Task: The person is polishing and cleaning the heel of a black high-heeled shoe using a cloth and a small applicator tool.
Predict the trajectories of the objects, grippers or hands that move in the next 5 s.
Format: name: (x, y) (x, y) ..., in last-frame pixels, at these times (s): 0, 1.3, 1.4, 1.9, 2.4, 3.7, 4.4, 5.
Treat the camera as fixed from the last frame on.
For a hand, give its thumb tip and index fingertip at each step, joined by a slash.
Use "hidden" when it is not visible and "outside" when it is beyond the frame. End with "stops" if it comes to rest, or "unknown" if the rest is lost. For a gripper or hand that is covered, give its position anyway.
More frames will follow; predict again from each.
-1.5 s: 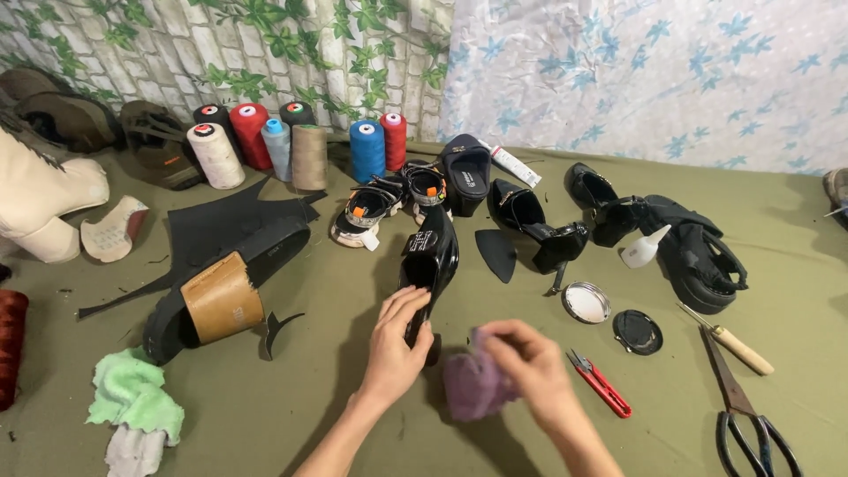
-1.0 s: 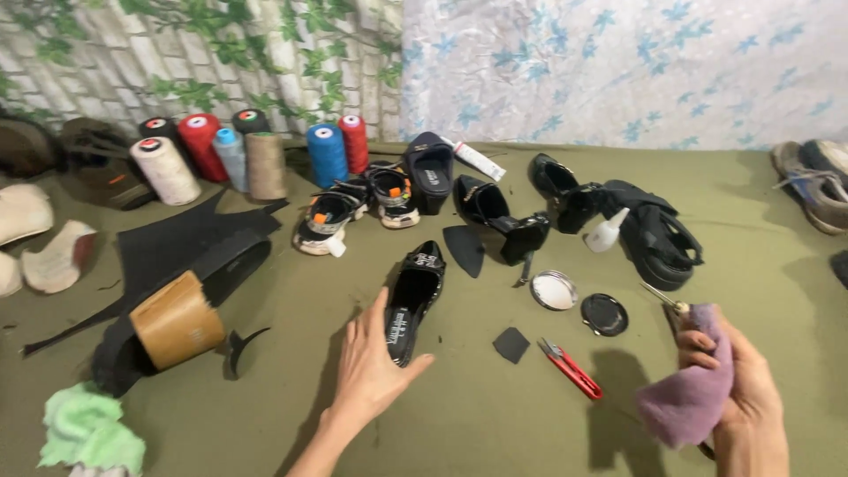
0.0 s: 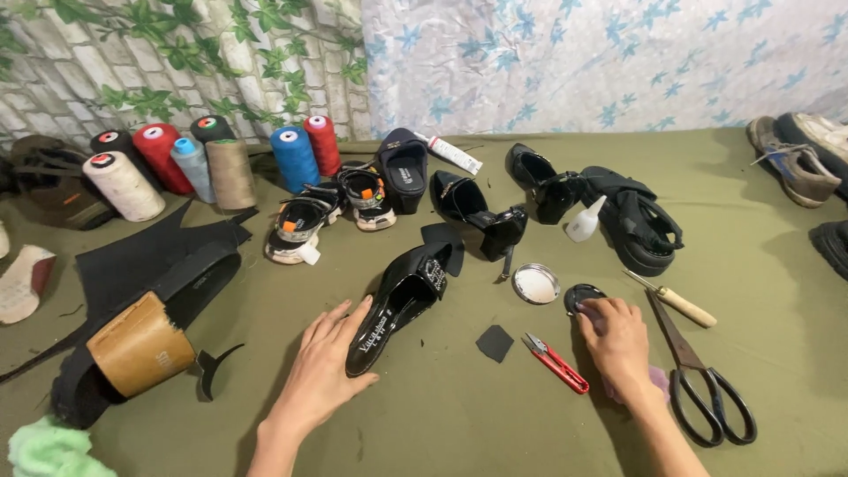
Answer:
black patent mule with rhinestone buckle: (401, 299) (423, 305) (420, 309) (418, 312) (422, 314) (420, 307) (406, 310) (398, 295)
purple cloth: (639, 384) (420, 395) (430, 386) (423, 389) (428, 384) (440, 357) (445, 366) (468, 355)
left hand: (376, 380)/(369, 299) (381, 359)/(387, 326) (380, 361)/(388, 325) (377, 362)/(391, 325) (375, 359)/(390, 324) (382, 354)/(386, 323) (373, 342)/(383, 327) (349, 330)/(373, 322)
right hand: (581, 316)/(584, 307) (417, 336)/(409, 323) (440, 320)/(435, 308) (434, 330)/(424, 309) (450, 324)/(450, 296) (467, 303)/(462, 279) (472, 297)/(463, 272) (502, 308)/(493, 274)

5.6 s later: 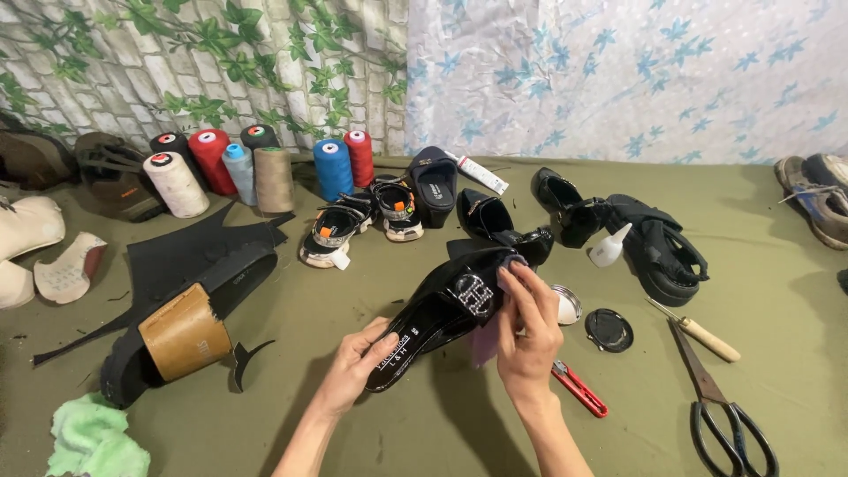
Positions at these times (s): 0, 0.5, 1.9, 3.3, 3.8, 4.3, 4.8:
purple cloth: (488, 331) (562, 370) (675, 394) (449, 369) (452, 375) (490, 369) (473, 365)
left hand: (395, 337)/(416, 327) (390, 329)/(406, 327) (412, 347)/(410, 333) (421, 354)/(421, 331) stops
right hand: (513, 296)/(505, 273) (619, 331)/(614, 301) (622, 341)/(611, 319) (461, 352)/(462, 313) (465, 348)/(474, 310) (528, 339)/(520, 304) (495, 328)/(490, 297)

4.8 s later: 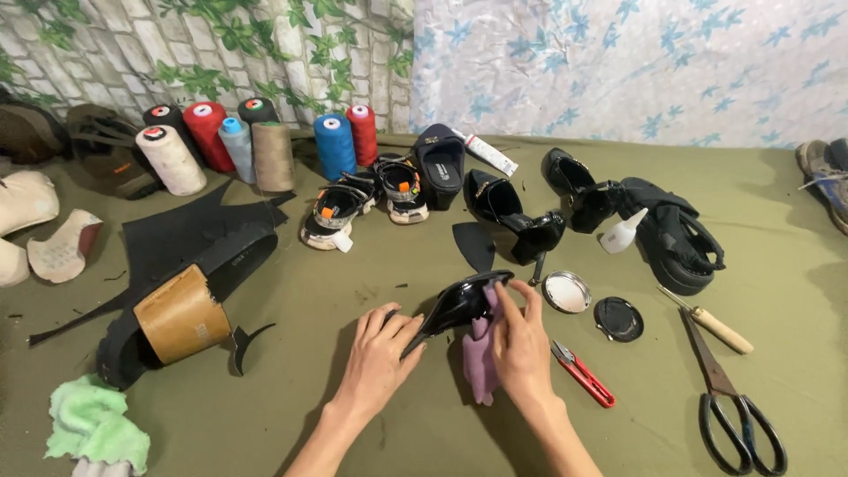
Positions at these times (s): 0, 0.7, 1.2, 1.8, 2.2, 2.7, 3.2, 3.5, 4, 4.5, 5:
black patent mule with rhinestone buckle: (453, 306) (449, 302) (443, 305) (434, 287) (440, 294) (436, 286) (427, 284) (426, 278) (433, 288) stops
purple cloth: (478, 355) (481, 354) (504, 318) (526, 319) (477, 333) (468, 345) (466, 339) (430, 340) (633, 383) (626, 380) (626, 376)
left hand: (421, 343)/(420, 319) (421, 337)/(420, 319) (413, 333)/(419, 317) (395, 325)/(407, 316) (403, 331)/(413, 323) (405, 327)/(418, 327) (404, 322)/(424, 326) (399, 320)/(411, 324) (410, 325)/(417, 324) stops
right hand: (502, 318)/(498, 285) (502, 314)/(495, 298) (520, 291)/(506, 261) (549, 277)/(543, 246) (503, 296)/(507, 257) (486, 293)/(481, 287) (486, 280)/(488, 273) (430, 337)/(425, 327) (667, 317)/(666, 305) (640, 322)/(640, 314) (634, 313)/(636, 307)

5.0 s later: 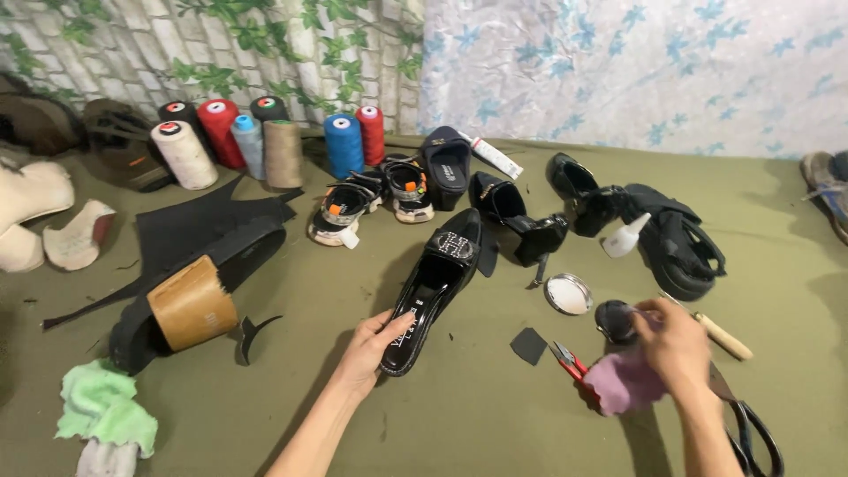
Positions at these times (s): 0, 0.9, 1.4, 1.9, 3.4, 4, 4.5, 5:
black patent mule with rhinestone buckle: (436, 286) (421, 282) (430, 283) (432, 292) (438, 304) (431, 285) (435, 262) (445, 267)
purple cloth: (624, 379) (438, 338) (438, 363) (454, 352) (488, 340) (481, 293) (466, 300) (466, 310)
left hand: (412, 317)/(419, 322) (399, 311)/(418, 311) (401, 315)/(414, 319) (404, 323)/(422, 327) (401, 335)/(411, 336) (405, 327)/(412, 308) (419, 296)/(409, 299) (420, 307)/(421, 290)
right hand: (634, 317)/(635, 311) (453, 282)/(454, 276) (440, 304)/(432, 295) (469, 290)/(468, 283) (508, 282)/(510, 274) (501, 240)/(496, 231) (483, 264)/(486, 247) (487, 265)/(484, 255)

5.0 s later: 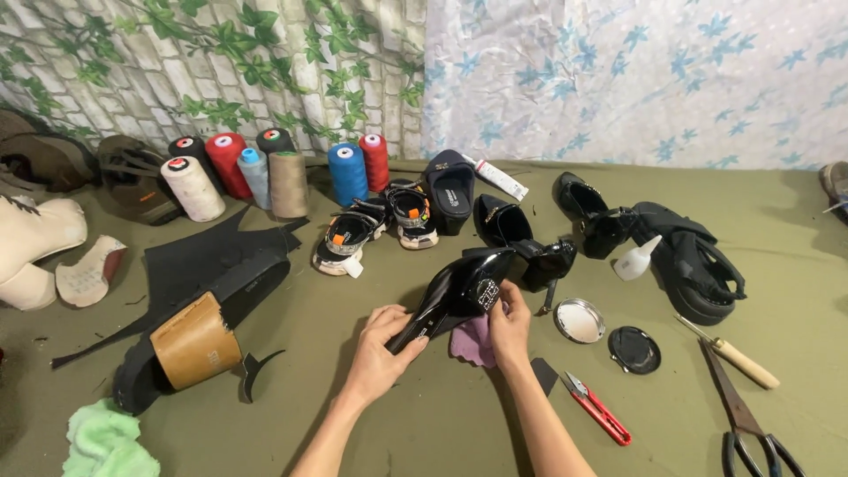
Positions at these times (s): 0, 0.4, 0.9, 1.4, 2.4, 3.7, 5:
black patent mule with rhinestone buckle: (448, 297) (435, 281) (432, 292) (431, 301) (445, 297) (444, 305) (411, 281)
purple cloth: (472, 339) (473, 325) (456, 298) (448, 289) (491, 319) (502, 277) (467, 300)
left hand: (423, 339)/(424, 322) (406, 322)/(402, 304) (410, 331)/(412, 304) (411, 334)/(412, 307) (414, 333)/(413, 309) (417, 340)/(418, 330) (386, 323)/(405, 312)
right hand: (492, 293)/(489, 281) (494, 294)/(488, 285) (456, 314)/(451, 295) (452, 308)/(440, 288) (538, 312)/(536, 286) (496, 315)/(498, 281) (459, 323)/(479, 288)

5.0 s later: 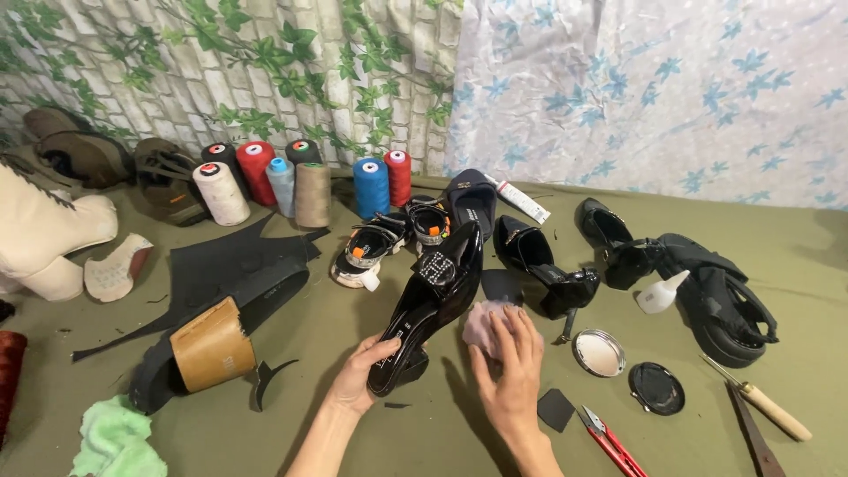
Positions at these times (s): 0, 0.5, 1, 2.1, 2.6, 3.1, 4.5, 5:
black patent mule with rhinestone buckle: (427, 302) (413, 286) (424, 295) (436, 308) (437, 311) (438, 318) (448, 337) (441, 334)
purple cloth: (482, 326) (485, 322) (454, 329) (452, 339) (447, 331) (482, 335) (507, 340) (493, 282)
left hand: (398, 343)/(418, 333) (389, 330)/(410, 320) (393, 322)/(417, 325) (411, 338)/(423, 342) (407, 337)/(415, 338) (409, 338)/(428, 344) (414, 362)/(422, 364) (416, 362)/(418, 363)
right hand: (473, 349)/(496, 314) (475, 338)/(470, 320) (471, 309)/(467, 299) (454, 318)/(456, 300) (447, 342)/(443, 320) (489, 309)/(487, 286) (537, 297)/(526, 265) (482, 292)/(474, 273)

